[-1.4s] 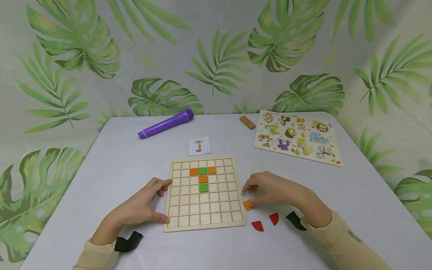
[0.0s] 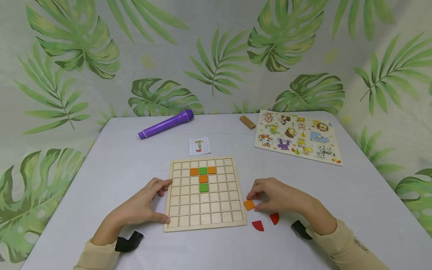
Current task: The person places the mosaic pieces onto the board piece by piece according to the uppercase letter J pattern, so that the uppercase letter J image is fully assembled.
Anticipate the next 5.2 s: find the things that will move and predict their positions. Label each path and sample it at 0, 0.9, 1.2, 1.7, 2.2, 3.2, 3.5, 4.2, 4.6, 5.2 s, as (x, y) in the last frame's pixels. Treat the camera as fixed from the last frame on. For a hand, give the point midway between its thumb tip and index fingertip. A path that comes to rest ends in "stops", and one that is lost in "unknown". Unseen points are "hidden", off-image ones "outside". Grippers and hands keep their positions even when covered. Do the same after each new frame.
orange square tile: (249, 205) (248, 203) (248, 199) (232, 196) (214, 196) (207, 196) stops
right hand: (254, 205) (254, 203) (253, 200) (238, 197) (221, 197) (212, 196) (212, 197) (210, 197) (221, 193) (214, 196)

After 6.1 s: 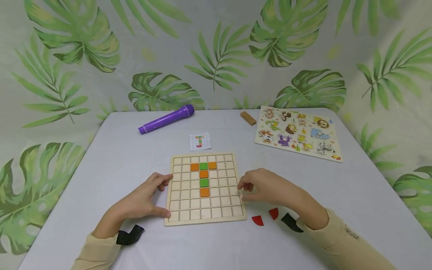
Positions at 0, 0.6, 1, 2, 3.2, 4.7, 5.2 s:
red quarter-circle tile: (258, 221) (258, 221) (260, 217) (257, 214) (222, 200) (205, 202) (204, 202)
right hand: (243, 196) (257, 219) (259, 217) (259, 215) (225, 200) (208, 203) (209, 202)

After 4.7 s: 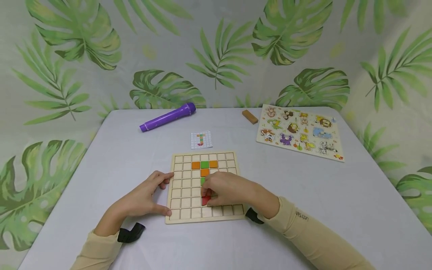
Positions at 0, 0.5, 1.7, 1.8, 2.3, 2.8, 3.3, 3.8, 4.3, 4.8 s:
red quarter-circle tile: (275, 212) (275, 212) (275, 212) (275, 212) (276, 211) (276, 206) (276, 201) (273, 198) stops
right hand: (209, 202) (210, 201) (269, 214) (271, 216) (273, 214) (278, 207) (276, 202) (275, 199) stops

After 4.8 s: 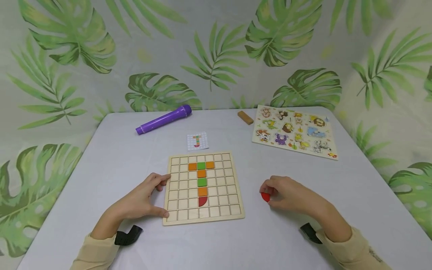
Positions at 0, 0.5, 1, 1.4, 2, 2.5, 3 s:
red quarter-circle tile: (266, 197) (248, 193) (218, 195) (200, 198) (194, 201) stops
right hand: (268, 198) (253, 194) (222, 195) (204, 199) (197, 202) stops

